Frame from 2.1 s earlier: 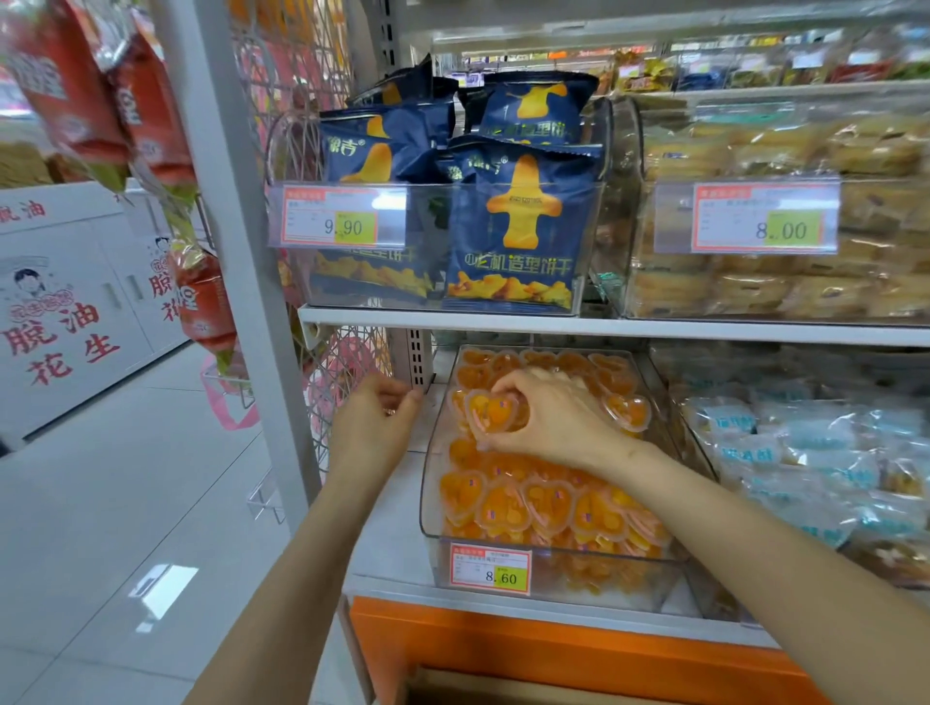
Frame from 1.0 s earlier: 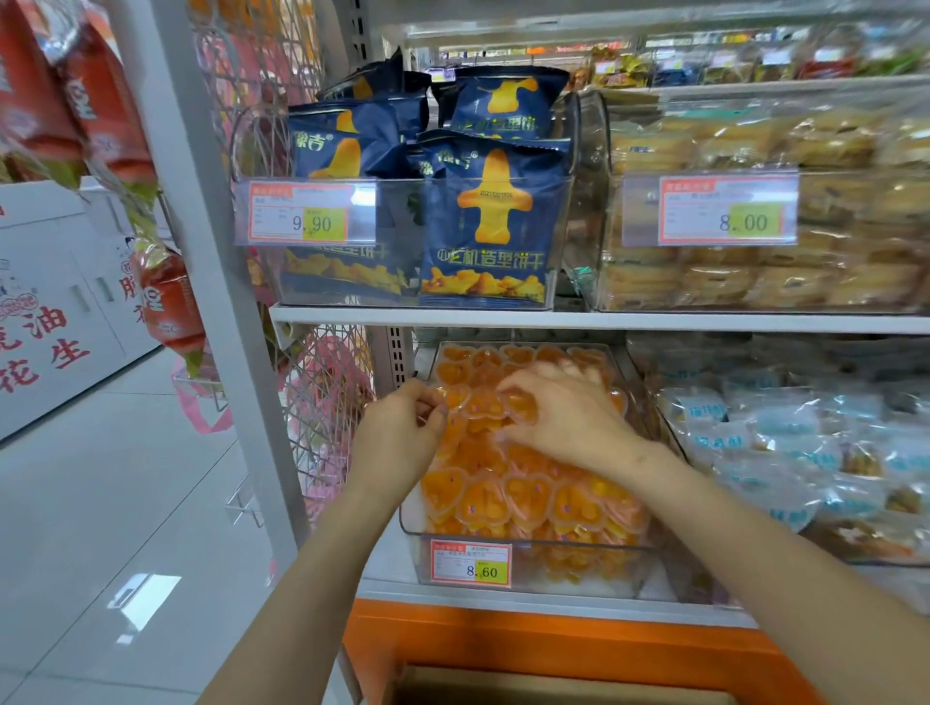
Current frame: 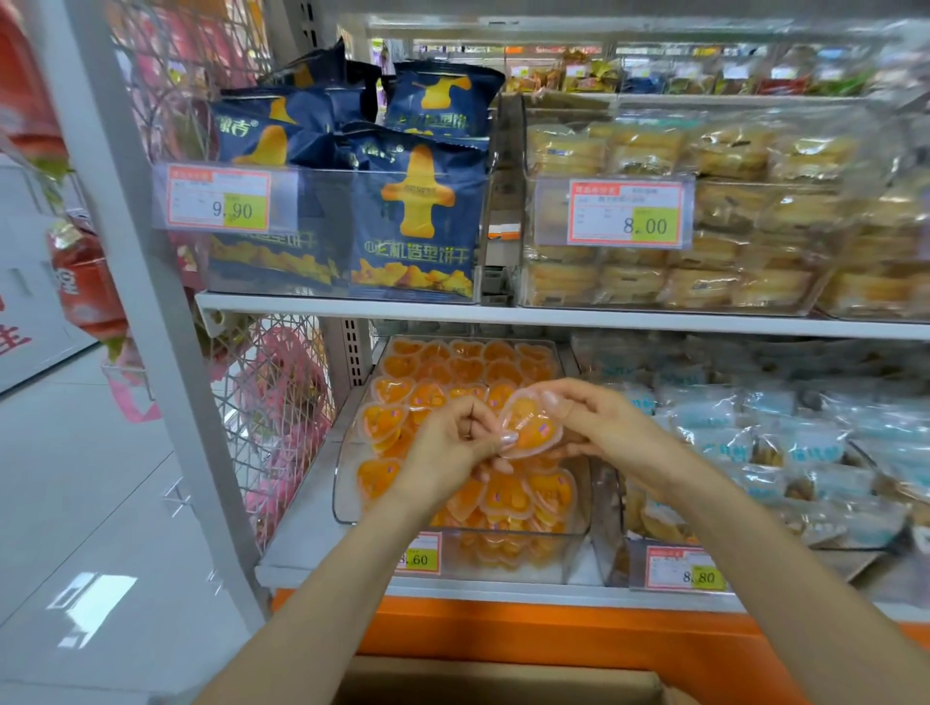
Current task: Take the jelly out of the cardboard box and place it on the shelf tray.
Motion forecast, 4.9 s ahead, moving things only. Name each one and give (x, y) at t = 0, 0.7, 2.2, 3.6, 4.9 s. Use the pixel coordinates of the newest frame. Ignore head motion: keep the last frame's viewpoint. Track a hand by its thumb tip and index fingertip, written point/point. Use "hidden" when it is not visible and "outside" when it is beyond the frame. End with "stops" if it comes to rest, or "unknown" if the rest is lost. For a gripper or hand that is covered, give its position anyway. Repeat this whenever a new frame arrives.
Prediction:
heart-shaped orange jelly cup: (529, 423) (480, 453) (505, 400) hidden hidden
orange jelly cup: hidden hidden hidden (555, 431) (465, 428)
left hand: (513, 436)/(498, 434) (461, 420)/(475, 422) (434, 411)/(431, 397) (555, 454)/(564, 412) (421, 440)/(419, 404)
right hand: (528, 401)/(518, 394) (475, 495)/(476, 428) (480, 404)/(484, 367) (541, 451)/(563, 409) (447, 456)/(459, 395)

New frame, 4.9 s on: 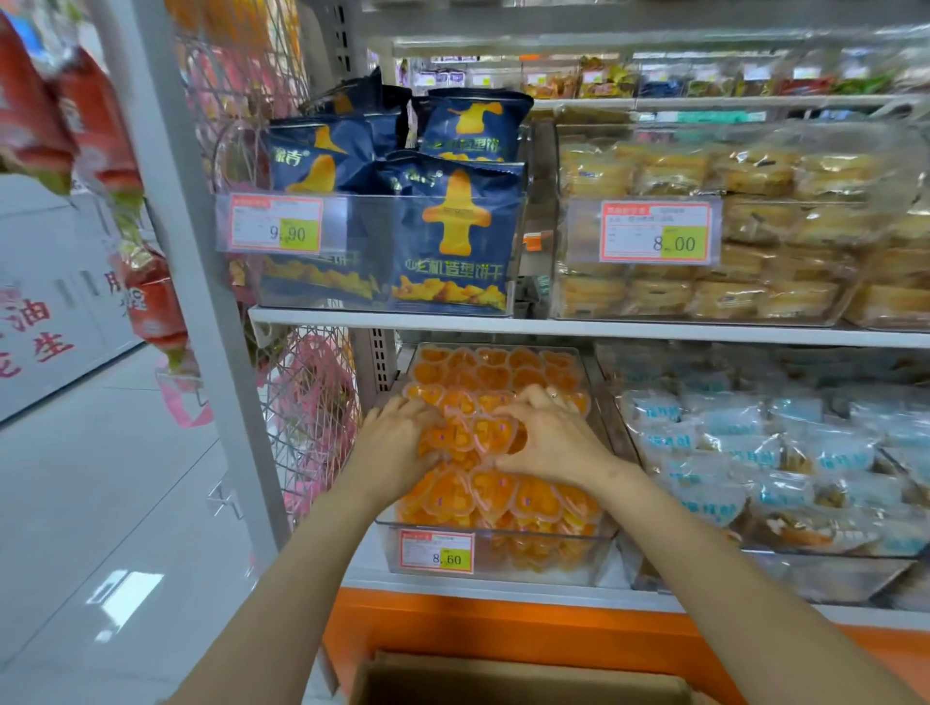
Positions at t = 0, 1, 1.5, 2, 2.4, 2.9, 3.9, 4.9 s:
handful of orange jelly cups: hidden hidden outside outside outside outside (485, 402) (478, 395)
heart-shaped orange jelly cup: hidden hidden outside outside outside outside (637, 623) (553, 494)
heart-shaped orange jelly cup: hidden hidden hidden hidden outside outside (675, 679) (569, 544)
left hand: (452, 445)/(449, 411) (525, 621)/(527, 594) outside outside outside outside (494, 419)/(483, 375) (546, 499)/(564, 455)
right hand: (478, 460)/(488, 402) (568, 612)/(550, 594) outside outside outside outside (647, 679)/(613, 601) (554, 546)/(543, 477)

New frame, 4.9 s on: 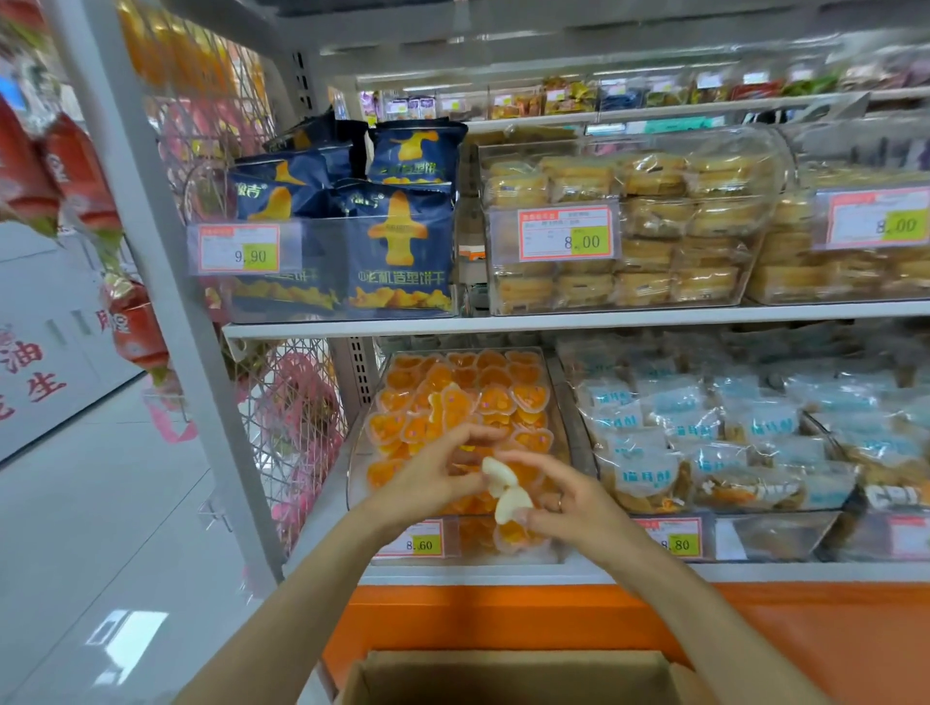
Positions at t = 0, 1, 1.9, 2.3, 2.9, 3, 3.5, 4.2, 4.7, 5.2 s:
heart-shaped orange jelly cup: (503, 472) (432, 431) (433, 429) (451, 433) (470, 440) (471, 439) (480, 431) (487, 426) (488, 420) (498, 419)
heart-shaped orange jelly cup: (516, 513) (516, 448) (520, 437) (532, 417) (528, 416) (529, 417) (517, 418) hidden hidden (536, 416)
left hand: (498, 478)/(512, 437) (463, 448)/(448, 413) (456, 448)/(433, 399) (470, 463)/(449, 405) (488, 470)/(468, 414) (489, 470)/(468, 415) (477, 431)/(487, 433) (436, 437)/(443, 436) (472, 452)/(476, 428) (477, 452)/(487, 434)
right hand: (507, 519)/(491, 456) (526, 457)/(498, 426) (509, 471)/(511, 419) (521, 444)/(524, 392) (514, 445)/(519, 391) (514, 445)/(517, 395) (519, 457)/(471, 390) (482, 450)/(486, 396) (495, 445)/(490, 386) (519, 435)/(520, 413)

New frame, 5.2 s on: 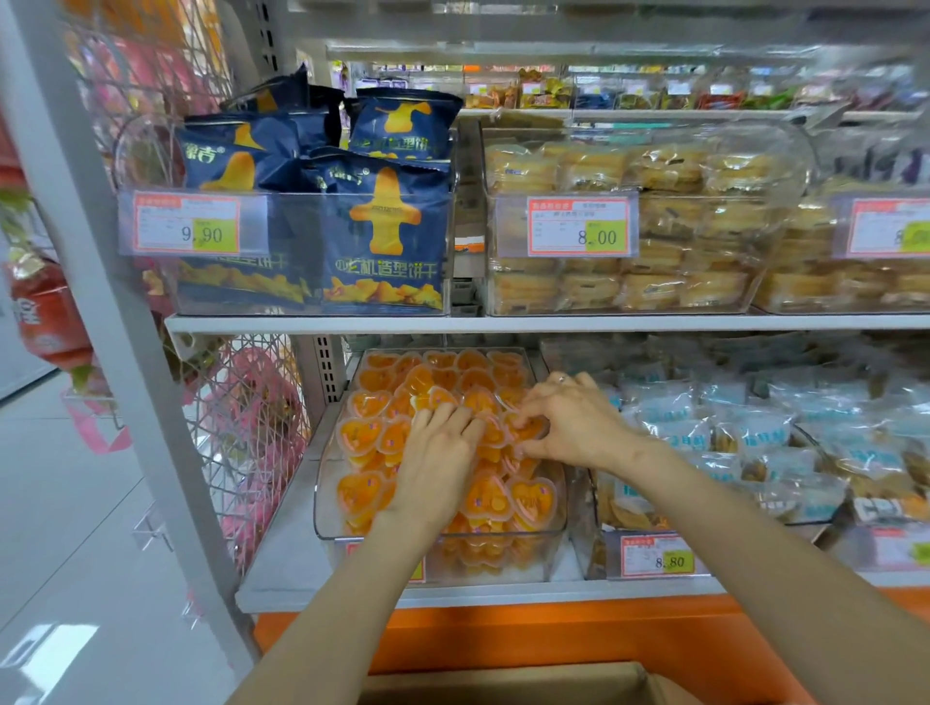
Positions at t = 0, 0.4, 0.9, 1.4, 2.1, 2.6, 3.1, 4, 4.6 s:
handful of orange jelly cups: (423, 387) (423, 387) (423, 387) (429, 393) (426, 392) (426, 392) (416, 385) (488, 452) (488, 463)
left hand: (460, 463)/(473, 444) (462, 452)/(475, 438) (472, 445)/(477, 424) (448, 417)/(423, 380) (515, 449)/(515, 464) (469, 447)/(468, 449) (432, 391)/(389, 385) (481, 479)/(483, 465) (482, 486)/(487, 458)
right hand: (507, 445)/(507, 420) (521, 448)/(511, 406) (521, 445)/(512, 380) (502, 413)/(488, 395) (514, 498)/(506, 426) (514, 488)/(514, 424) (517, 454)/(514, 404) (510, 471)/(499, 426) (519, 488)/(515, 446)

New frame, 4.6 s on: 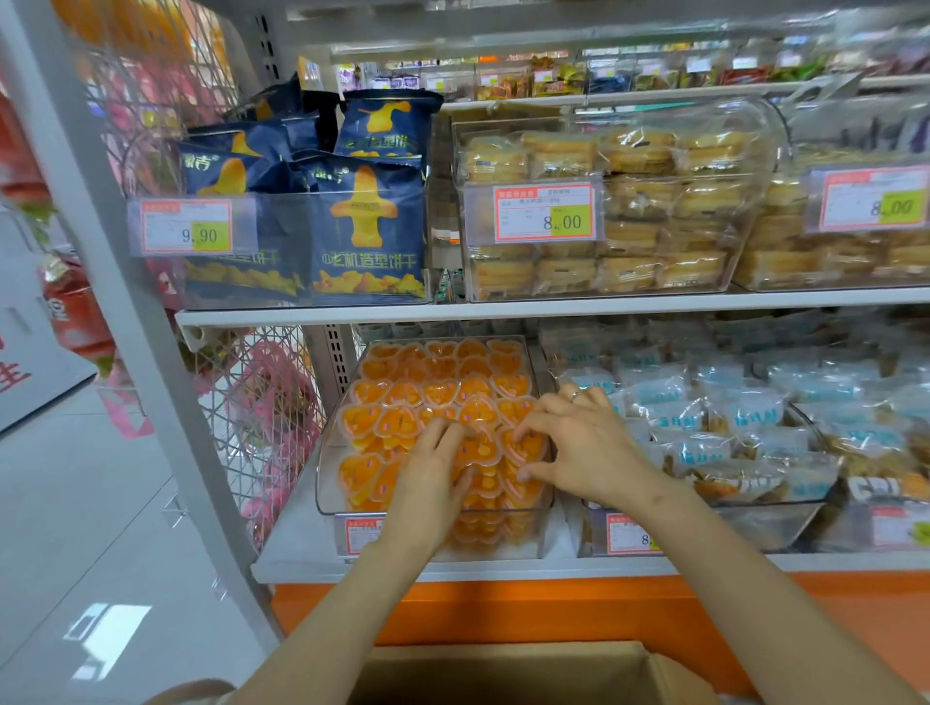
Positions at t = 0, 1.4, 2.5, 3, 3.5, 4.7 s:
handful of orange jelly cups: hidden outside (472, 699) (448, 408) (439, 394) (438, 388)
mushroom-shaped orange jelly cup: hidden outside (547, 675) (556, 597) (543, 594) (492, 566)
orange jelly cup with white base: hidden hidden hidden (523, 603) (510, 599) (460, 573)
left hand: (472, 466)/(476, 440) outside (501, 676)/(497, 637) (462, 400)/(438, 380) (432, 376)/(413, 366) (390, 435)/(376, 450)
right hand: (504, 466)/(503, 428) outside outside/(514, 672) (520, 642)/(510, 588) (507, 635)/(499, 582) (455, 610)/(449, 556)

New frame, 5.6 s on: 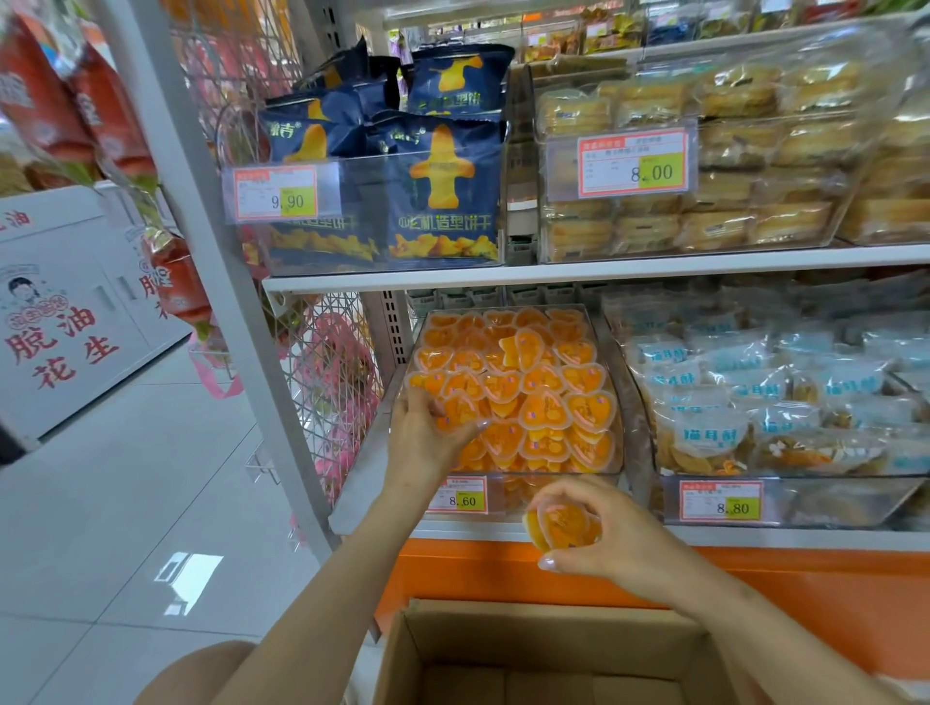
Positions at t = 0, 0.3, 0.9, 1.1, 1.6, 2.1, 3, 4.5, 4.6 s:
mushroom-shaped orange jelly cup: (568, 523) (557, 427) (483, 363) (470, 363) (436, 363) (488, 377) (498, 374) (418, 377) (420, 377)
orange jelly cup with white base: (538, 528) (526, 430) (528, 363) (525, 362) (544, 343) (556, 356) (548, 352) (500, 412) (501, 413)
left hand: (489, 420)/(442, 410) (490, 386)/(477, 388) (484, 360)/(480, 356) (471, 354)/(473, 351) (433, 352)/(438, 351) (482, 367)/(484, 361) (485, 364)/(493, 355) (406, 362)/(412, 360) (408, 364)/(416, 360)
right hand: (531, 564)/(523, 511) (518, 466)/(516, 415) (506, 399)/(492, 343) (504, 390)/(498, 338) (532, 366)/(539, 318) (550, 379)/(548, 336) (515, 371)/(525, 315) (470, 437)/(484, 371) (471, 437)/(484, 372)

